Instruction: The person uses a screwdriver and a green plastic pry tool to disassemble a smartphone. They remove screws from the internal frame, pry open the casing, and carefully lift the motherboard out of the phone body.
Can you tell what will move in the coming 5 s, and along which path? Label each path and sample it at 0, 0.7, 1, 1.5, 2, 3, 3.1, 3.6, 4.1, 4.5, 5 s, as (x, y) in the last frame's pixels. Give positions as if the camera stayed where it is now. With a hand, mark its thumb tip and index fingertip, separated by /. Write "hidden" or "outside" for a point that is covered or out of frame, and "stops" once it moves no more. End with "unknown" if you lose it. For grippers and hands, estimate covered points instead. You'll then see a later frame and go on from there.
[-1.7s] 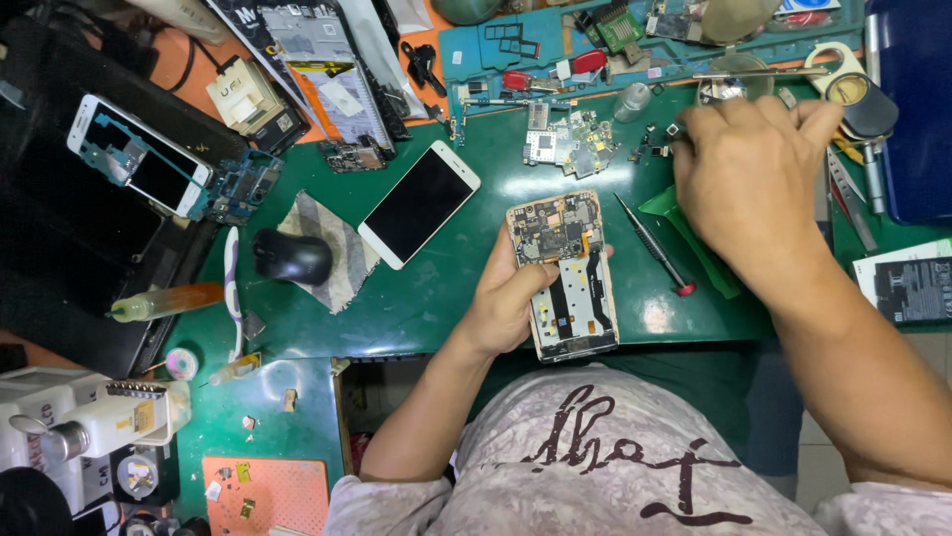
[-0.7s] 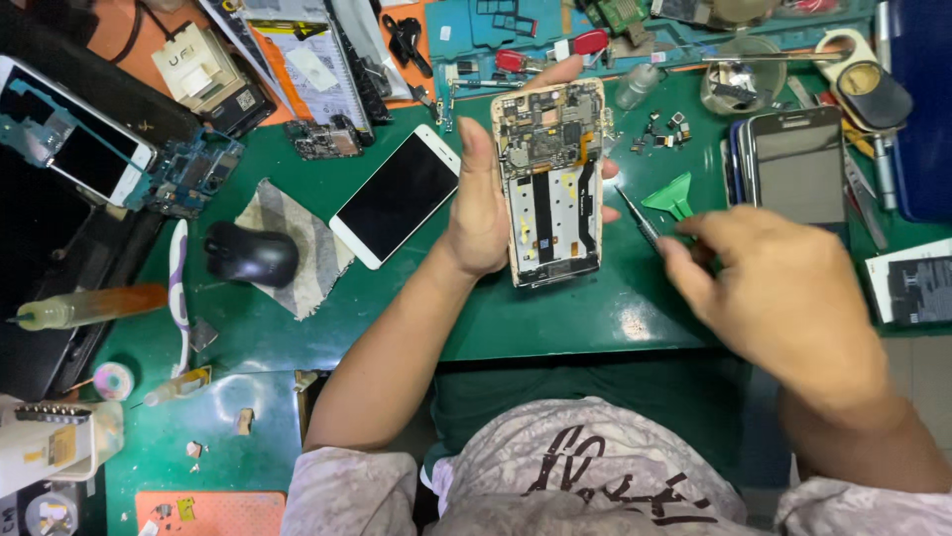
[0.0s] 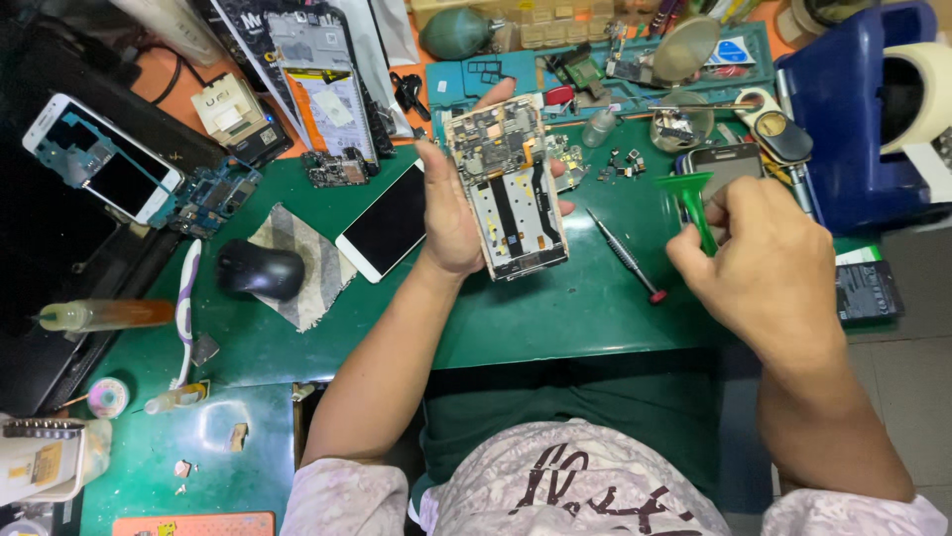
opened smartphone with exposed motherboard: (509, 188) (511, 173) (510, 173) (511, 180) (517, 178) (476, 150) (482, 151) (483, 154) (509, 168) (522, 182) (532, 189)
precision screwdriver with red cap: (626, 256) (615, 238) (667, 209) (823, 158) (734, 208) (592, 255) (578, 257) (577, 258) (576, 259) (622, 218) (595, 205)
green plastic pry tool: (699, 220) (614, 251) (670, 237) (829, 190) (735, 231) (566, 276) (555, 280) (588, 226) (610, 231) stops
left hand: (418, 147)/(507, 85) (410, 127)/(510, 70) (406, 130)/(520, 71) (409, 135)/(529, 73) (420, 130)/(535, 77) (420, 103)/(471, 54) (424, 103)/(478, 56) (426, 103)/(478, 59) (458, 111)/(504, 70) (475, 118)/(538, 85) (497, 125)/(557, 100)
right hand: (690, 236)/(721, 228) (613, 271)/(645, 262) (661, 262)/(698, 237) (817, 197)/(838, 192) (724, 229)/(745, 219) (607, 291)/(589, 272) (591, 283)/(582, 271) (621, 256)/(619, 206) (569, 272)/(599, 268) (627, 232)/(626, 212) (583, 207)/(588, 193)

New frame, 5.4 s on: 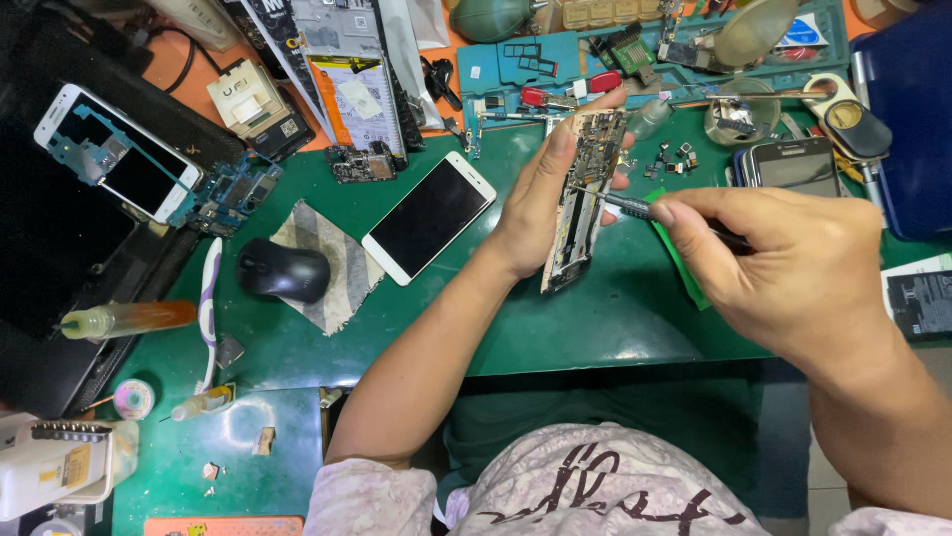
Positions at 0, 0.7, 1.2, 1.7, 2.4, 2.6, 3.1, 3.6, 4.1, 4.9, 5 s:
opened smartphone with exposed motherboard: (583, 199) (599, 218) (596, 218) (593, 214) (596, 214) (591, 210) (578, 202) (574, 202) (577, 207) (590, 216) (592, 215)
precision screwdriver with red cap: (666, 217) (660, 182) (667, 184) (652, 189) (746, 168) (802, 105) (763, 98) (748, 97) (768, 98) (725, 202) (719, 217)
left hand: (562, 132)/(613, 97) (563, 134)/(639, 167) (564, 134)/(622, 124) (575, 139)/(608, 116) (573, 138)/(608, 114) (560, 133)/(605, 107) (514, 123)/(603, 86) (509, 130)/(604, 82) (507, 133)/(610, 87) (525, 139)/(634, 107) (529, 139)/(635, 109)
right hand: (668, 201)/(671, 208) (634, 216)/(626, 116) (700, 197)/(634, 171) (664, 195)/(710, 187) (729, 189)/(743, 153) (817, 127)/(786, 82) (778, 114)/(795, 105) (769, 113)/(788, 104) (788, 128)/(787, 80) (677, 234)/(685, 194) (678, 240)/(701, 245)

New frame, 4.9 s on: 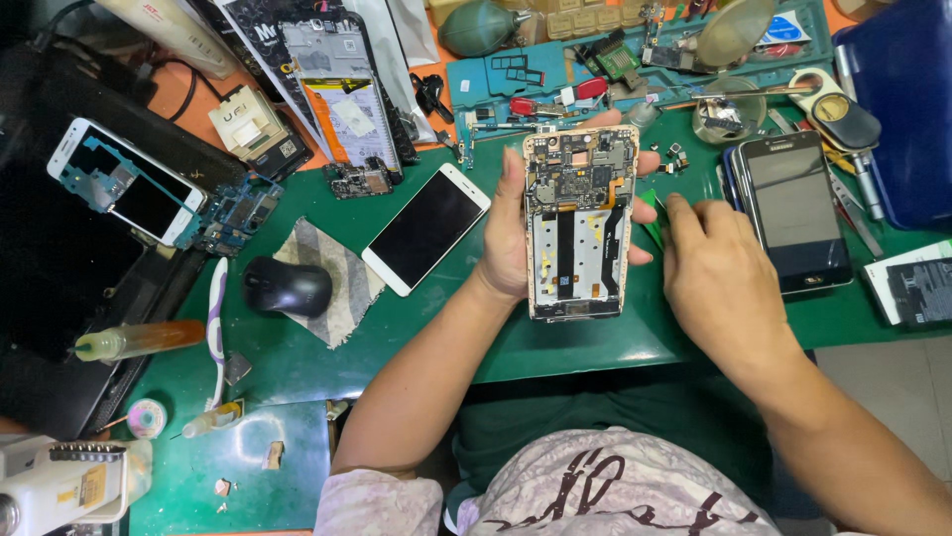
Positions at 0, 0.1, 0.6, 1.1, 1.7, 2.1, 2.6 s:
green plastic pry tool: (656, 223) (656, 223) (692, 236) (881, 27) outside (820, 20) (805, 26)
right hand: (669, 236)/(675, 197) (670, 242)/(694, 246) (690, 275)/(720, 265) (733, 143)/(736, 120) (720, 158)/(714, 131) (699, 167)/(694, 142) (694, 166)/(686, 144)

